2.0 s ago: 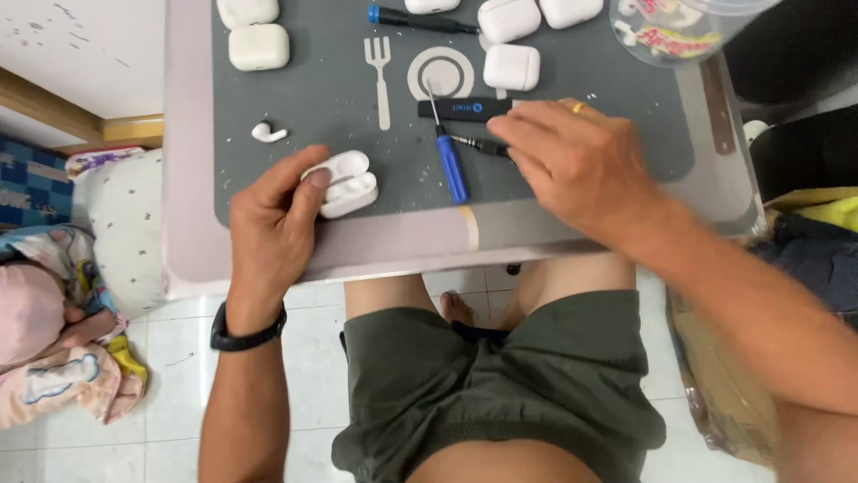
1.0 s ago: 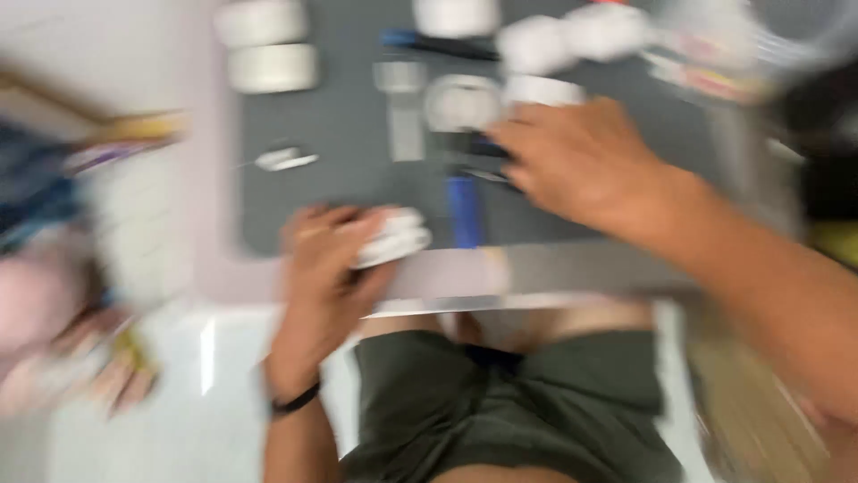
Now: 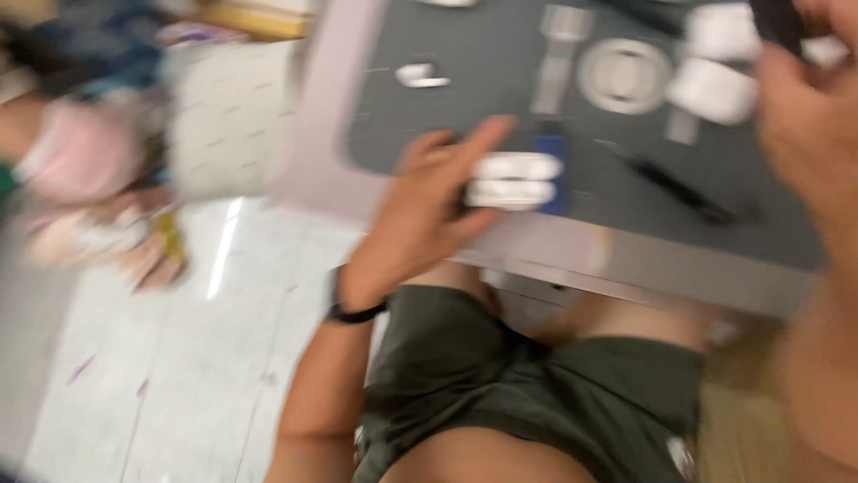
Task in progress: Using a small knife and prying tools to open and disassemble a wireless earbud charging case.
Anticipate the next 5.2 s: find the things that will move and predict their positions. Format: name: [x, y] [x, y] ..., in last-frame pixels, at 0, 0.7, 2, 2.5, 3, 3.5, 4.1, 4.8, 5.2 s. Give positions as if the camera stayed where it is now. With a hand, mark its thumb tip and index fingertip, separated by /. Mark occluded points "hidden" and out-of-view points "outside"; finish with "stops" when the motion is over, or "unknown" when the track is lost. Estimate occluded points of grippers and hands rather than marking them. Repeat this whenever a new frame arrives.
black-handled iFixit prying knife: [776, 24] [638, 196] [642, 208] [627, 218] [617, 207] [585, 256] [592, 243] [627, 243] [633, 236]
left hand: [502, 215]/[507, 126] [502, 216]/[510, 130] [503, 218]/[510, 134] [500, 214]/[517, 139] [502, 211]/[511, 134] [497, 211]/[508, 140] [502, 218]/[512, 187] [505, 217]/[507, 193] [499, 220]/[507, 197]
right hand: [780, 48]/outside [591, 211]/[613, 195] [585, 216]/[619, 198] [579, 224]/[608, 209] [584, 217]/[605, 204] [562, 271]/[578, 252] [563, 261]/[583, 243] [589, 257]/[609, 239] [598, 252]/[614, 234]

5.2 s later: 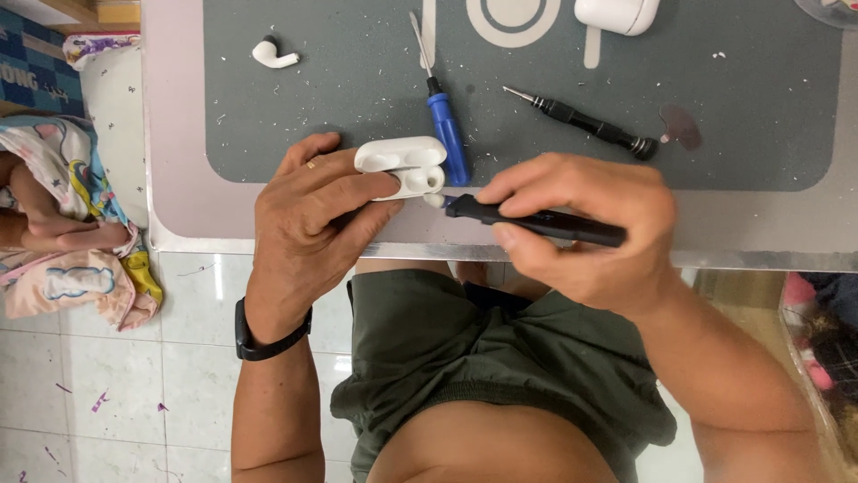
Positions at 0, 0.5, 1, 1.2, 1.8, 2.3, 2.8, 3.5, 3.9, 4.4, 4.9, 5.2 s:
white earbud charging case body: [406, 182] [402, 186] [394, 187] [393, 187] [391, 187] [398, 194] [396, 227] [384, 231] [386, 231] [386, 238] [392, 245] [399, 232]
white charging case lid with inner insert: [399, 153] [395, 159] [393, 155] [390, 155] [382, 149] [386, 151] [379, 195] [357, 196] [355, 196] [351, 214] [354, 217] [365, 217]
black-handled iFixit prying knife: [528, 220] [486, 234] [481, 242] [455, 261] [518, 206] [525, 188] stops
left hand: [400, 212]/[395, 187] [403, 217]/[394, 191] [397, 211]/[370, 158] [394, 212]/[369, 162] [388, 209]/[364, 151] [392, 224]/[364, 163] [382, 263]/[371, 240] [363, 247]/[351, 238] [352, 241]/[351, 249] [359, 272]/[363, 175] [352, 262]/[385, 179] [357, 257]/[374, 182]
right hand: [503, 239]/[512, 217] [467, 236]/[462, 214] [471, 231]/[465, 224] [470, 249]/[462, 246] [528, 199]/[516, 191] [458, 248]/[488, 164] [412, 258]/[403, 210] [393, 258]/[383, 219] [392, 252]/[389, 221] [397, 269]/[381, 218] [403, 271]/[392, 230] [405, 257]/[399, 209]

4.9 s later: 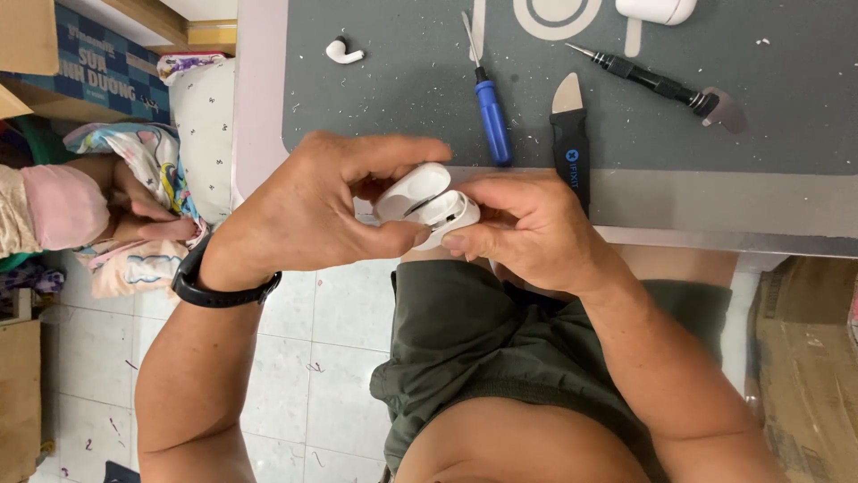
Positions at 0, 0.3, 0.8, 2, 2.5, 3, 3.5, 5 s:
white earbud charging case body: [444, 219] [451, 207] [438, 191] [457, 181] [475, 161] [480, 155] [472, 163] [453, 189]
white charging case lid with inner insert: [412, 192] [422, 191] [410, 209] [422, 182] [414, 173] [417, 171] [436, 161] [402, 105]
left hand: [408, 231]/[441, 157] [412, 227]/[434, 155] [446, 251]/[413, 166] [430, 211]/[408, 145] [416, 195]/[395, 119] [413, 200]/[400, 112] [435, 211]/[419, 137] [452, 232]/[458, 143]
right hand: [451, 246]/[443, 208] [454, 233]/[451, 188] [459, 213]/[457, 188] [465, 202]/[459, 150] [485, 180]/[474, 125] [506, 175]/[506, 114] [487, 186]/[486, 126] [476, 204]/[465, 146]

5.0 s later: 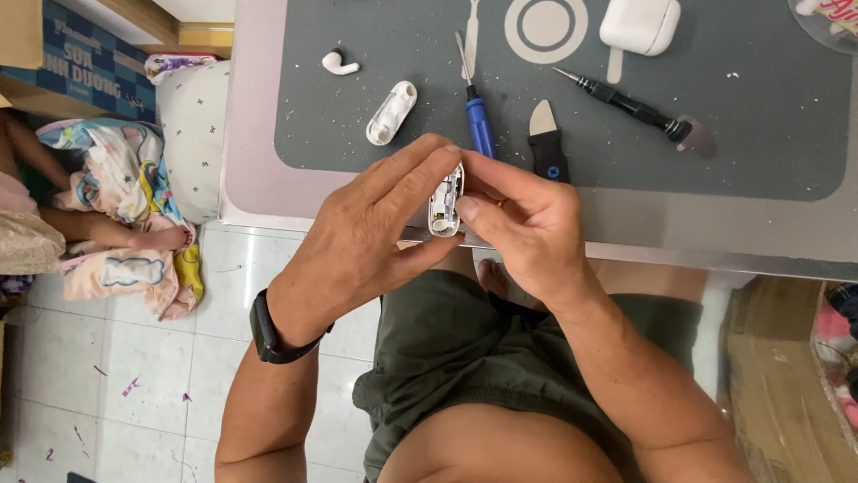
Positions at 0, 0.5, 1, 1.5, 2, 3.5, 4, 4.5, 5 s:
white earbud charging case body: [446, 199] [443, 199] [439, 198] [463, 207] [458, 203] [472, 194] [477, 193] [473, 195] [464, 206]
white charging case lid with inner insert: [391, 113] [391, 113] [391, 113] [391, 113] [424, 134] [441, 165] [424, 170] [433, 173] [460, 197]
left hand: [444, 240]/[454, 155] [445, 243]/[447, 158] [455, 241]/[426, 152] [400, 190]/[365, 133] [404, 163]/[422, 117] [393, 176]/[398, 147] [376, 168]/[386, 147] [392, 183]/[391, 153] [420, 209]/[416, 177]
right hand: [468, 213]/[459, 157] [467, 209]/[456, 159] [467, 215]/[454, 163] [457, 233]/[460, 179] [460, 224]/[457, 179] [474, 217]/[480, 130] [467, 222]/[478, 175] [466, 227]/[471, 175] [460, 232]/[452, 179]

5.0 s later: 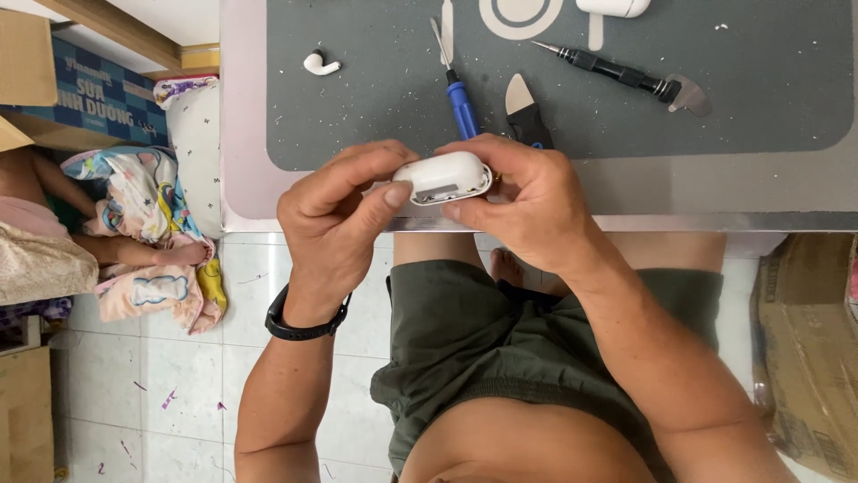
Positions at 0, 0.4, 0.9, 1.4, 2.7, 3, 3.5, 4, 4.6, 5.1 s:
white earbud charging case body: [453, 189] [452, 197] [452, 193] [451, 192] [449, 196] [475, 185] [469, 196] [467, 192] [469, 182] [475, 151]
white charging case lid with inner insert: [438, 174] [444, 181] [433, 168] [433, 166] [388, 148] [380, 145] [382, 155] [377, 154] [429, 139] [416, 130]
left hand: [407, 195]/[399, 162] [422, 209]/[421, 178] [416, 201]/[417, 156] [415, 197]/[414, 157] [362, 173]/[364, 142] [346, 157]/[371, 134] [346, 166]/[370, 144] [342, 168]/[364, 143] [395, 165]/[404, 134] [399, 164]/[380, 126]
right hand: [452, 216]/[438, 164] [450, 221]/[439, 157] [450, 219]/[440, 145] [451, 217]/[442, 143] [456, 229]/[452, 152] [458, 202]/[490, 174] [465, 197]/[493, 188] [467, 192]/[482, 200] [469, 196]/[445, 198] [474, 191]/[511, 99]

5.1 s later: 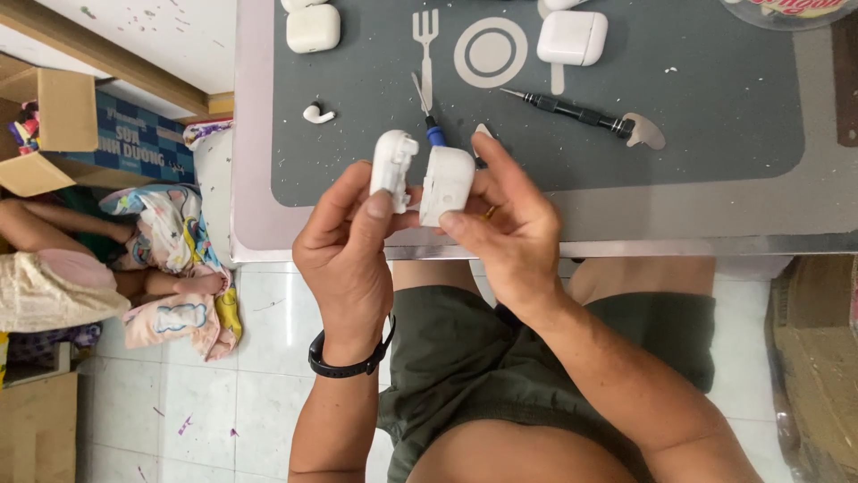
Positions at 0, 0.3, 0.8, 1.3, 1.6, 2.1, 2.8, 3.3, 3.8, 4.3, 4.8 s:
white earbud charging case body: [446, 186] [450, 188] [452, 189] [454, 190] [450, 187] [461, 189] [459, 191] [446, 191] [441, 201] stops
white charging case lid with inner insert: [391, 170] [412, 175] [421, 179] [422, 181] [421, 179] [435, 189] [431, 192] [416, 188] [411, 196] stops
left hand: [379, 199]/[363, 166] [403, 206]/[378, 175] [414, 210]/[389, 180] [420, 213]/[393, 181] [416, 214]/[392, 180] [441, 215]/[411, 180] [440, 230]/[408, 176] [403, 202]/[394, 168] [398, 210]/[388, 173] [407, 216]/[392, 174] [414, 221]/[397, 176]
right hand: [447, 221]/[476, 141] [441, 222]/[452, 163] [442, 220]/[451, 166] [445, 222]/[455, 162] [452, 221]/[471, 137] [481, 187]/[458, 133] [469, 199]/[459, 138] [451, 205]/[447, 147] [442, 216]/[445, 159] [444, 216]/[442, 161] [449, 208]/[437, 156]

